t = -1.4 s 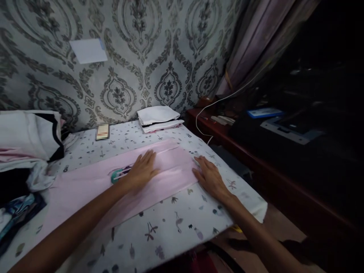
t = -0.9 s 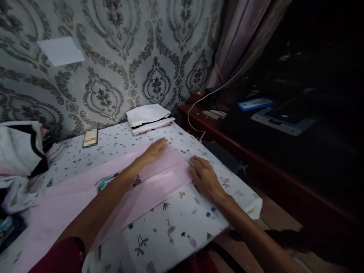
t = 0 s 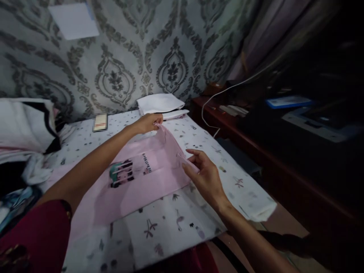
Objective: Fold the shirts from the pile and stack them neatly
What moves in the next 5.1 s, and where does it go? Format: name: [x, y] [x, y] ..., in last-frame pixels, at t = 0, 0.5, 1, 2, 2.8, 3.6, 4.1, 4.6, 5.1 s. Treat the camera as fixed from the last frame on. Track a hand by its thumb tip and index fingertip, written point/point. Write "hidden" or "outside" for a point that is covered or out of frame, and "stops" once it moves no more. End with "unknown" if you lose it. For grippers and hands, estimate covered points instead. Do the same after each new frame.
pink printed T-shirt: [125, 182] [117, 184] [116, 185] [111, 185] [100, 185] [99, 191] [99, 191] [106, 189] [108, 186]
left hand: [157, 129]/[160, 127] [112, 149]/[118, 149] [103, 155]/[112, 154] [108, 152]/[108, 153] [118, 210]/[118, 204] [119, 162]/[117, 150] [110, 155]/[115, 151] [139, 140]/[138, 142] [139, 138]/[138, 141]
right hand: [183, 164]/[184, 154] [129, 197]/[121, 197] [117, 208]/[111, 205] [111, 215]/[104, 203] [133, 218]/[129, 209] [98, 225]/[98, 197] [142, 191]/[142, 177] [157, 183]/[161, 186] [160, 182]/[163, 187]

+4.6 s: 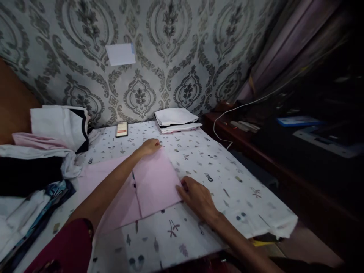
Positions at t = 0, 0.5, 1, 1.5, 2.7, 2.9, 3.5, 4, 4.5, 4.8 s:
pink printed T-shirt: [135, 186] [137, 183] [139, 183] [140, 180] [138, 184] [140, 183] [170, 176] [168, 176] [132, 178] [133, 183]
left hand: [159, 147]/[158, 148] [159, 145]/[157, 147] [160, 144]/[161, 142] [177, 186]/[177, 185] [154, 152]/[153, 150] [156, 150]/[154, 147] [179, 144]/[180, 141] [175, 141]/[176, 139] [124, 149]/[128, 144] [117, 157]/[118, 156]
right hand: [179, 185]/[183, 189] [181, 185]/[185, 190] [181, 185]/[184, 190] [198, 196]/[193, 194] [177, 189]/[177, 184] [176, 187]/[179, 189] [212, 177]/[212, 181] [210, 177]/[208, 175] [137, 203]/[128, 200] [126, 215]/[113, 210]

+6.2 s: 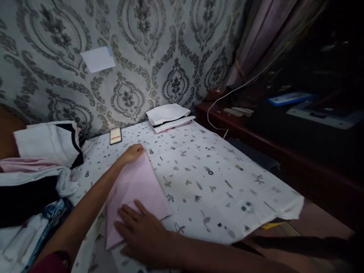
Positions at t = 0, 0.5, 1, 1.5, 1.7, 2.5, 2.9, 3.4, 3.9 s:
left hand: [143, 151]/[144, 152] [142, 150]/[143, 148] [162, 222]/[163, 211] [170, 213]/[170, 212] [171, 218]/[172, 218] [126, 180]/[125, 168] [122, 162]/[122, 156] [107, 168]/[108, 163] [151, 233]/[151, 216]
right hand: [120, 252]/[115, 222] [121, 246]/[115, 223] [144, 172]/[138, 173] [145, 175]/[139, 175] [144, 177]/[138, 177] outside/[98, 256] outside [146, 176]/[142, 171] [126, 169]/[129, 162]

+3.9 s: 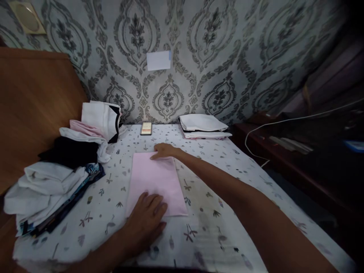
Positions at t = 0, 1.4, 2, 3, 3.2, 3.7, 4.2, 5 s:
pink printed T-shirt: [155, 180] [198, 170] [220, 157] [202, 123] [205, 123] stops
left hand: [165, 221]/[168, 207] [171, 167]/[169, 164] [194, 146]/[190, 143] unknown
right hand: [152, 159]/[155, 154] [215, 154]/[216, 158] [241, 140]/[234, 143] [217, 117]/[218, 118] [220, 118]/[220, 118] [204, 118]/[204, 114] [203, 118]/[203, 114] [184, 157]/[178, 158]

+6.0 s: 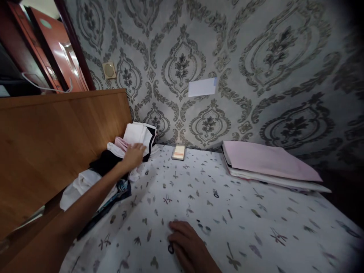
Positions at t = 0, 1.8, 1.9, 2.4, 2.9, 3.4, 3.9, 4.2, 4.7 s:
white T-shirt with small black logo: [135, 136] [138, 140] [149, 166] [191, 241] [168, 231] [185, 238] [185, 236] [183, 234] [189, 226]
left hand: [141, 155]/[147, 149] [136, 131]/[136, 130] [158, 155]/[156, 155] [178, 196]/[179, 195] [158, 200]/[156, 194] [154, 200]/[151, 195] [152, 196]/[151, 184] [160, 185]/[163, 185] [163, 180]/[164, 177]
right hand: [178, 243]/[170, 238] [179, 233]/[172, 217] [189, 220]/[180, 202] [216, 238]/[212, 216] [196, 246]/[184, 230] outside/[259, 267] outside/[241, 246] [225, 213]/[219, 214] [246, 204]/[240, 200]

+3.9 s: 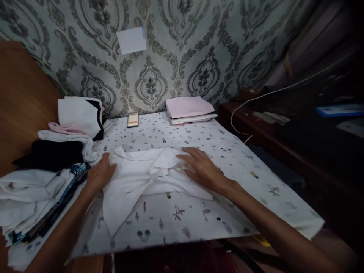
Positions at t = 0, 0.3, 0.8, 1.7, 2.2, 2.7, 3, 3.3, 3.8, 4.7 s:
white T-shirt with small black logo: [148, 176] [148, 177] [152, 170] [154, 166] [156, 176] [153, 182] [153, 182] [153, 182] [153, 182] [154, 179]
left hand: [115, 163]/[112, 155] [120, 152]/[124, 151] [123, 148]/[123, 145] [141, 197]/[144, 181] [104, 211]/[113, 214] [108, 225]/[114, 219] [144, 179]/[146, 165] [123, 163]/[122, 154] [136, 152]/[133, 144] [137, 142]/[136, 135]
right hand: [186, 168]/[177, 160] [169, 148]/[167, 151] [181, 138]/[178, 137] [175, 158]/[176, 160] unknown

